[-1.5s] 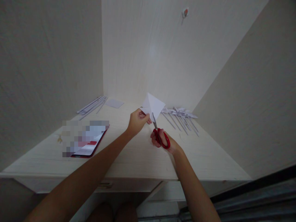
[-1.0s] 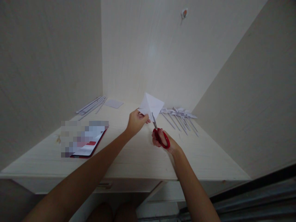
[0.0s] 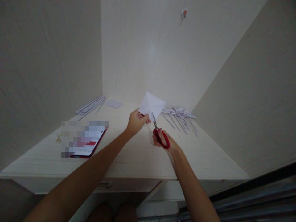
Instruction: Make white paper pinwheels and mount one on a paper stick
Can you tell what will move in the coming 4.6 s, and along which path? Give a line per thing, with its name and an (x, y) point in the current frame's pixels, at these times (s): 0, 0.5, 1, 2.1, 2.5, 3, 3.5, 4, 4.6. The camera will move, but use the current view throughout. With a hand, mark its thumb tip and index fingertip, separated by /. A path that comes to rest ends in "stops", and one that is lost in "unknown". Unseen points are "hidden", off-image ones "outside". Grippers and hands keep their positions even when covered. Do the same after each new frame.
white creased paper square: (152, 106) (153, 105) (153, 105) (151, 106) (151, 106) (151, 106) (144, 105) (143, 122) (149, 133)
red-handled scissors: hidden (158, 132) (159, 133) (158, 134) (159, 134) (160, 135) (159, 134) (165, 131) (164, 134)
left hand: (150, 116)/(149, 114) (150, 116)/(148, 115) (149, 116)/(148, 115) (150, 114)/(148, 122) (150, 115)/(148, 121) (150, 115)/(147, 123) (145, 112)/(143, 119) (144, 121)/(140, 125) (145, 126)/(143, 130)
right hand: (160, 128)/(156, 139) (160, 128)/(156, 140) (160, 128)/(155, 142) (155, 131)/(157, 144) (157, 130)/(157, 145) (157, 130)/(157, 145) (154, 132)/(153, 141) (165, 133)/(166, 133) (165, 134)/(167, 135)

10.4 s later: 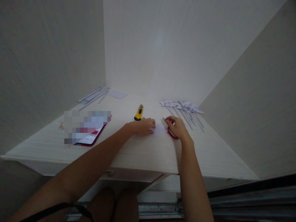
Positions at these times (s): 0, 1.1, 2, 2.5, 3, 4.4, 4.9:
left hand: (153, 132)/(154, 130) (159, 131)/(154, 132) (158, 130)/(154, 132) (155, 130)/(154, 132) (154, 127)/(154, 128) unknown
right hand: (167, 121)/(164, 121) (164, 124)/(162, 124) (161, 124)/(163, 127) (160, 126)/(157, 125) (158, 128)/(155, 127) stops

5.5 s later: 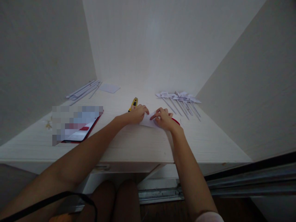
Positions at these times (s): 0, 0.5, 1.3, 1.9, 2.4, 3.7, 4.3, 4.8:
left hand: (143, 115)/(148, 116) (139, 124)/(148, 122) (145, 122)/(147, 123) (146, 123)/(149, 124) (140, 125)/(150, 125) (142, 127)/(149, 121) (148, 122)/(152, 116) (147, 120)/(152, 120)

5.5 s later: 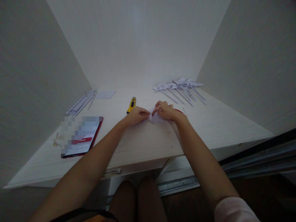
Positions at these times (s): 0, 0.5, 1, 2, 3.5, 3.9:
right hand: (161, 111)/(153, 115) (159, 111)/(153, 115) (155, 112)/(152, 115) (154, 114)/(153, 111) stops

